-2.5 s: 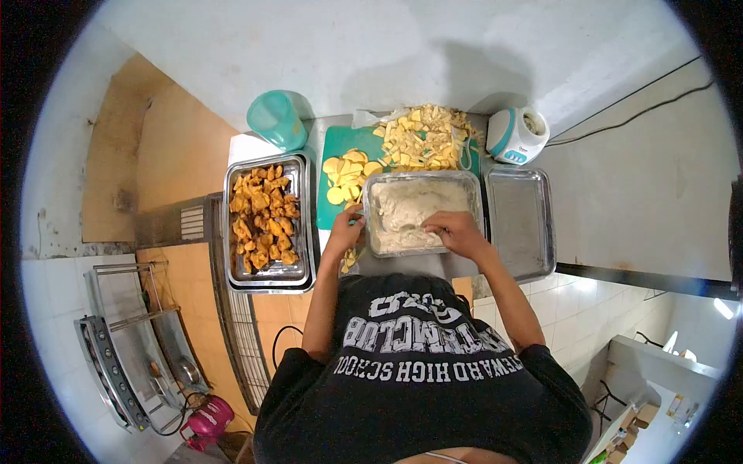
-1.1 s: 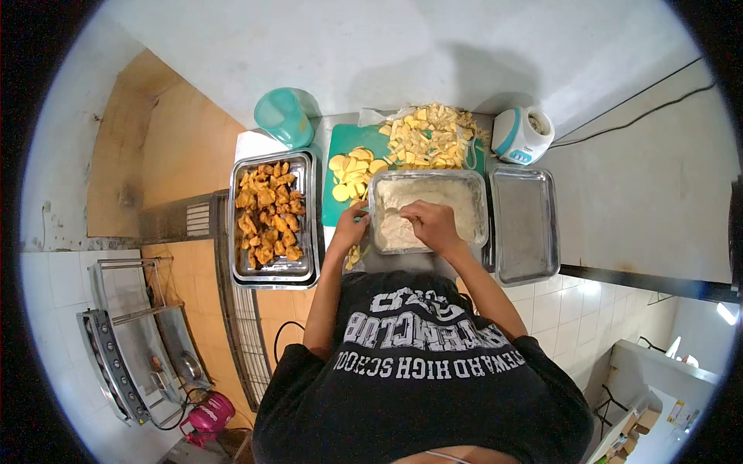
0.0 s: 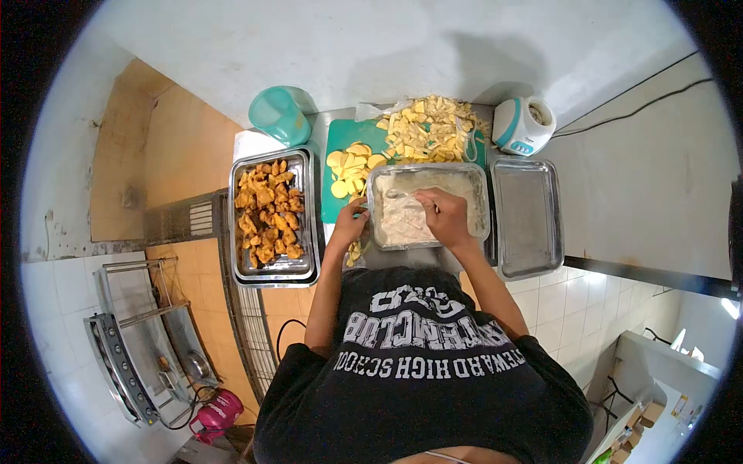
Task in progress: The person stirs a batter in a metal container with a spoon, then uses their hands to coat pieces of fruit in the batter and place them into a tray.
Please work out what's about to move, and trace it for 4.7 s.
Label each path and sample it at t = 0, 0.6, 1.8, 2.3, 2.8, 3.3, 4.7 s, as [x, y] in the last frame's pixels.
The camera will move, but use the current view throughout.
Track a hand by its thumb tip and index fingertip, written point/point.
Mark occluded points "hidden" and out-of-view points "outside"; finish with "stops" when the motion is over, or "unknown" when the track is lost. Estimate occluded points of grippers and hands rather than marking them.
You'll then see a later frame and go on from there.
metal spoon: [409, 195] [402, 221] [434, 210] [464, 199] [440, 202] [456, 185] [419, 196]
right hand: [419, 196]/[416, 195] [408, 224]/[405, 222] [447, 213]/[444, 210] [472, 202]/[468, 199] [448, 192]/[443, 197] [463, 178]/[460, 184] [426, 196]/[427, 194]

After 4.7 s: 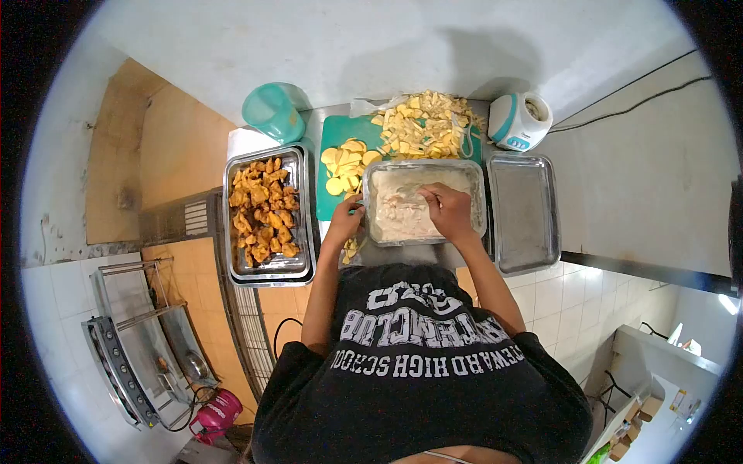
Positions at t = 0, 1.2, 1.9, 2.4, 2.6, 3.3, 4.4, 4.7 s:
metal spoon: [416, 193] [454, 190] [488, 205] [433, 195] [429, 195] [438, 191] [429, 188] [431, 207]
right hand: [422, 192]/[423, 190] [464, 188]/[460, 184] [499, 199]/[496, 200] [440, 179]/[434, 189] [434, 188]/[430, 196] [444, 185]/[441, 188] [436, 178]/[432, 178] [436, 201]/[434, 202]

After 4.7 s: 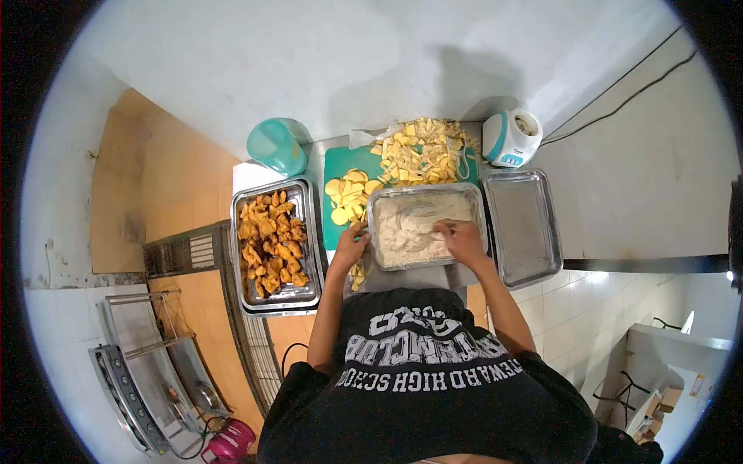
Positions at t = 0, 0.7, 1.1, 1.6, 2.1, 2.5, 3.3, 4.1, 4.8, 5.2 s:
metal spoon: [433, 230] [407, 215] [463, 211] [415, 244] [400, 228] [482, 217] [385, 217] [386, 252] [403, 233] [403, 205]
left hand: [368, 233]/[367, 220] [368, 233]/[369, 222] [365, 233]/[364, 200] [365, 233]/[364, 200] [364, 229]/[364, 193] [366, 232]/[363, 200] [365, 229]/[364, 210] stops
right hand: [437, 224]/[436, 225] [418, 210]/[415, 209] [468, 211]/[465, 210] [421, 243]/[418, 241] [407, 226]/[405, 224] [487, 217]/[485, 215] [397, 215]/[391, 215] [401, 253]/[390, 253] [417, 232]/[411, 228] [413, 204]/[408, 202]

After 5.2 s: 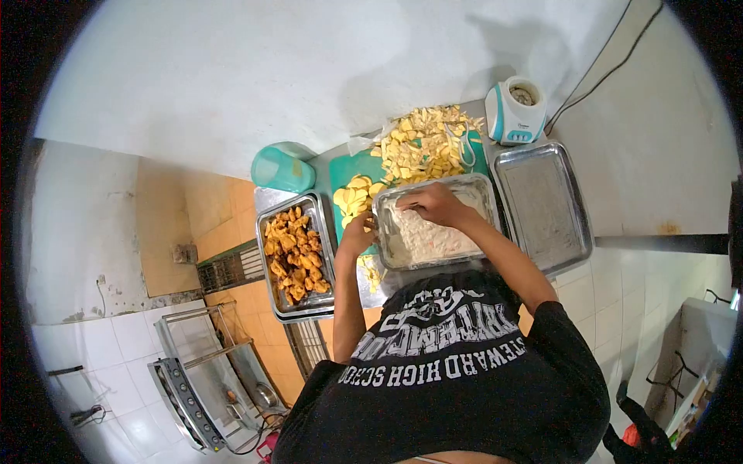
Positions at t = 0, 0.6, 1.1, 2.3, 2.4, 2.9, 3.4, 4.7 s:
metal spoon: [398, 208] [433, 205] [426, 235] [406, 211] [399, 207] [464, 239] [387, 218] [439, 192]
left hand: [375, 231]/[376, 214] [374, 232]/[376, 214] [374, 229]/[372, 215] [377, 228]/[374, 215] [376, 230]/[374, 216] [418, 204]/[422, 200] [375, 212]/[379, 207] [360, 243]/[353, 251]
right hand: [408, 205]/[403, 204] [443, 206]/[436, 203] [438, 229]/[433, 230] [412, 211]/[415, 212] [403, 204]/[401, 205] [466, 233]/[464, 229] [402, 220]/[391, 217] [444, 196]/[438, 189]

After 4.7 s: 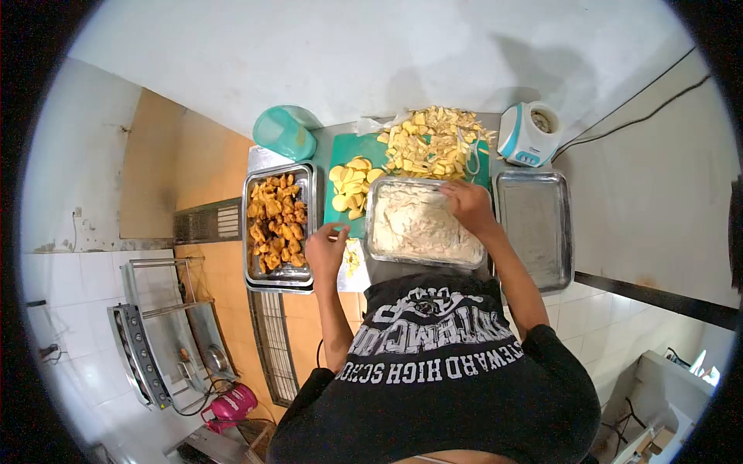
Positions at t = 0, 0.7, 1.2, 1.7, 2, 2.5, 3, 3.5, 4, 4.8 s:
metal spoon: [440, 193] [427, 189] [401, 196] [479, 203] [442, 213] [406, 208] [467, 213] [409, 214] [454, 202] [400, 194]
left hand: [348, 225]/[340, 231] [380, 189]/[380, 184] [369, 207]/[360, 192] [364, 205]/[356, 191] [369, 202]/[359, 189] [407, 204]/[406, 193] [472, 212]/[475, 204] [411, 210]/[409, 204] [455, 204]/[451, 197] [396, 191]/[395, 187]
right hand: [444, 197]/[440, 189] [438, 187]/[435, 186] [413, 197]/[403, 194] [480, 205]/[476, 199] [444, 205]/[442, 209] [416, 211]/[421, 207] [474, 219]/[476, 218] [412, 213]/[413, 211] [457, 203]/[456, 198] [406, 192]/[406, 188]

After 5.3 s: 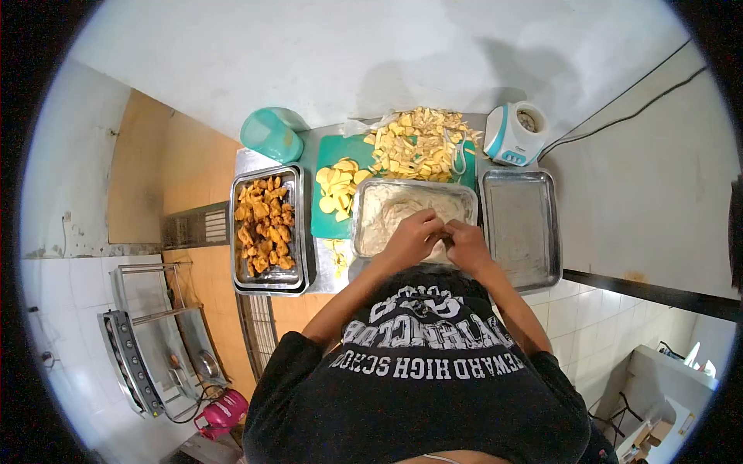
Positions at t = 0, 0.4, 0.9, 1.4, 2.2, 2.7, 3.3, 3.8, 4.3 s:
metal spoon: [443, 235] [392, 192] [433, 208] [416, 196] [393, 207] [465, 199] [414, 205] [440, 184] [440, 210]
left hand: [437, 231]/[439, 227] [388, 192]/[387, 191] [416, 210]/[423, 201] [365, 190]/[367, 184] [343, 198]/[344, 193] [351, 196]/[351, 192] [345, 195]/[345, 190] [346, 199]/[348, 194] [345, 201]/[344, 201]
right hand: [446, 235]/[444, 229] [397, 191]/[401, 190] [442, 212]/[441, 205] [424, 201]/[417, 197] [392, 205]/[396, 208] [462, 191]/[470, 198] [410, 196]/[409, 206] [446, 180]/[450, 184] [436, 209]/[439, 210]

